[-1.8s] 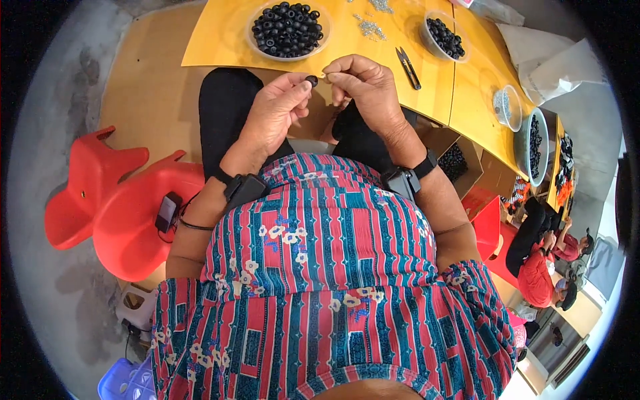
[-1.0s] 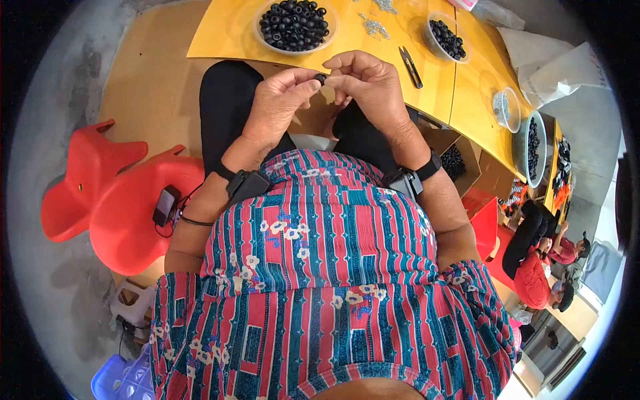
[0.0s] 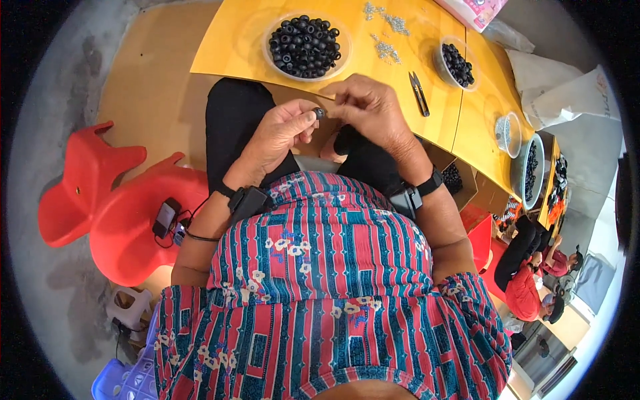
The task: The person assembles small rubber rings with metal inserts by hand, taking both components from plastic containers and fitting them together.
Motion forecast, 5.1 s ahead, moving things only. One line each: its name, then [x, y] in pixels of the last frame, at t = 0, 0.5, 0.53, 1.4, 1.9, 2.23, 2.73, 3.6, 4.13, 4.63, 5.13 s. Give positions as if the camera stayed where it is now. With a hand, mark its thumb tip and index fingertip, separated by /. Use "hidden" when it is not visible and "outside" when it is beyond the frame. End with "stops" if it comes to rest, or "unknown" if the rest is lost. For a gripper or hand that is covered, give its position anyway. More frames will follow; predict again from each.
right hand: [336, 109]/[330, 95] [355, 78]/[341, 62] [355, 79]/[340, 62] [364, 76]/[351, 65] [369, 80]/[354, 66] [370, 78]/[354, 67] [364, 79]/[354, 72] [354, 80]/[342, 71] [358, 82]/[342, 67] [359, 73]/[344, 66] [367, 84]/[354, 73]

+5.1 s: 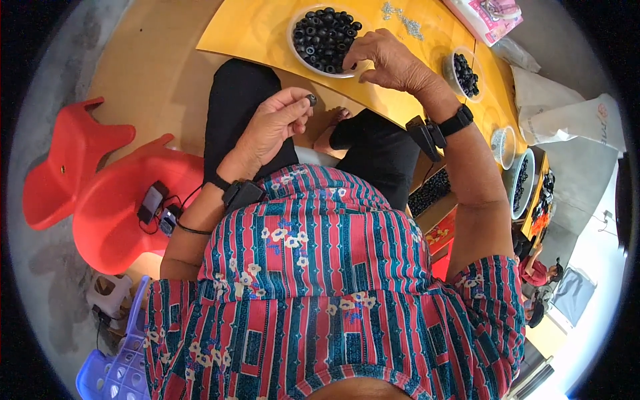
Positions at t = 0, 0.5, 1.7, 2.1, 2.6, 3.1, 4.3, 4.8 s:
black rubber ring: [311, 100] [312, 100] [331, 89] [332, 88] [336, 87] stops
left hand: [303, 102]/[310, 102] [304, 102]/[310, 101] [321, 90]/[332, 89] [322, 89]/[333, 87] [328, 89]/[338, 82] [330, 92]/[339, 87] stops
right hand: [364, 79]/[352, 66] [363, 66]/[351, 57] [355, 92]/[351, 78] [355, 94]/[353, 80] [355, 91]/[352, 76] [359, 90]/[357, 78] stops

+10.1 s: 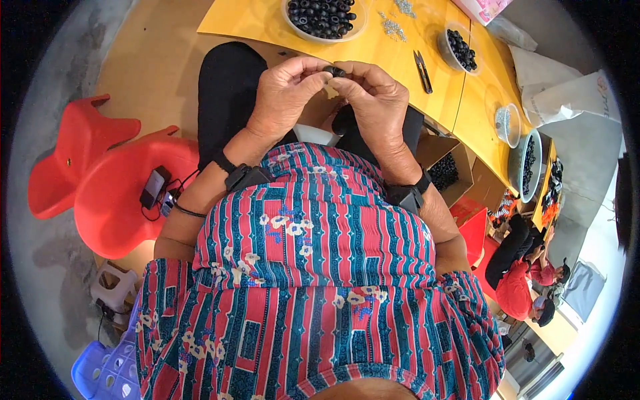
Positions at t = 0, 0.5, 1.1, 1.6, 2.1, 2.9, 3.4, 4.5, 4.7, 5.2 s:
right hand: [336, 81]/[338, 71] [348, 73]/[340, 64] stops

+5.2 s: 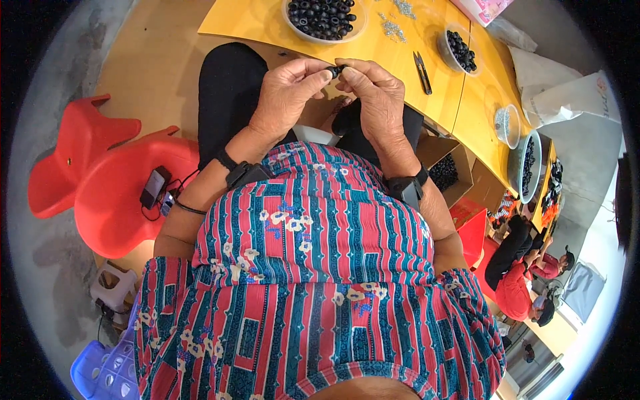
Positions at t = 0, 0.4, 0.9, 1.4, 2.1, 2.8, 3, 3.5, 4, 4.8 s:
left hand: [328, 74]/[333, 70] [327, 76]/[331, 70] [329, 77]/[332, 71] [326, 78]/[331, 72] [324, 79]/[330, 70] [326, 83]/[330, 67] [326, 84]/[328, 69] [327, 87]/[331, 68] [345, 82]/[348, 62] [342, 74]/[346, 55]
right hand: [345, 74]/[340, 65] [344, 75]/[340, 66] [344, 75]/[343, 67] [341, 81]/[338, 70] [342, 78]/[336, 67] [344, 78]/[341, 52] [342, 77]/[337, 52] [338, 78]/[336, 52] [341, 81]/[342, 47] [343, 70]/[344, 44]

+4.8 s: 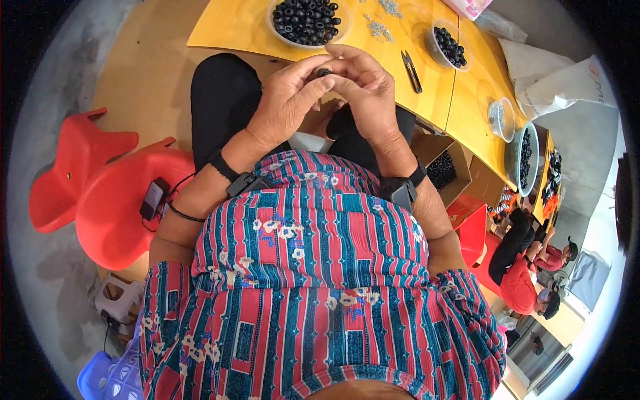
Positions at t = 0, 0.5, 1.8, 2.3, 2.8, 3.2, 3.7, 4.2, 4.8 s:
black rubber ring: [323, 74] [326, 72] [320, 70] [321, 70] [323, 68] [322, 67] [320, 67] [323, 51] [333, 43]
left hand: [329, 81]/[332, 61] [321, 81]/[324, 68] [317, 75]/[320, 67] [317, 75]/[320, 66] [320, 72]/[322, 64] [319, 70]/[323, 64] [317, 69]/[322, 63] [317, 54]/[322, 49] [327, 42]/[331, 36]
right hand: [330, 77]/[329, 51] [343, 70]/[333, 52] [338, 70]/[334, 64] [334, 73]/[335, 66] [336, 71]/[339, 66] [337, 67]/[340, 62] [337, 65]/[336, 61] [337, 46]/[336, 52] [353, 43]/[351, 45]

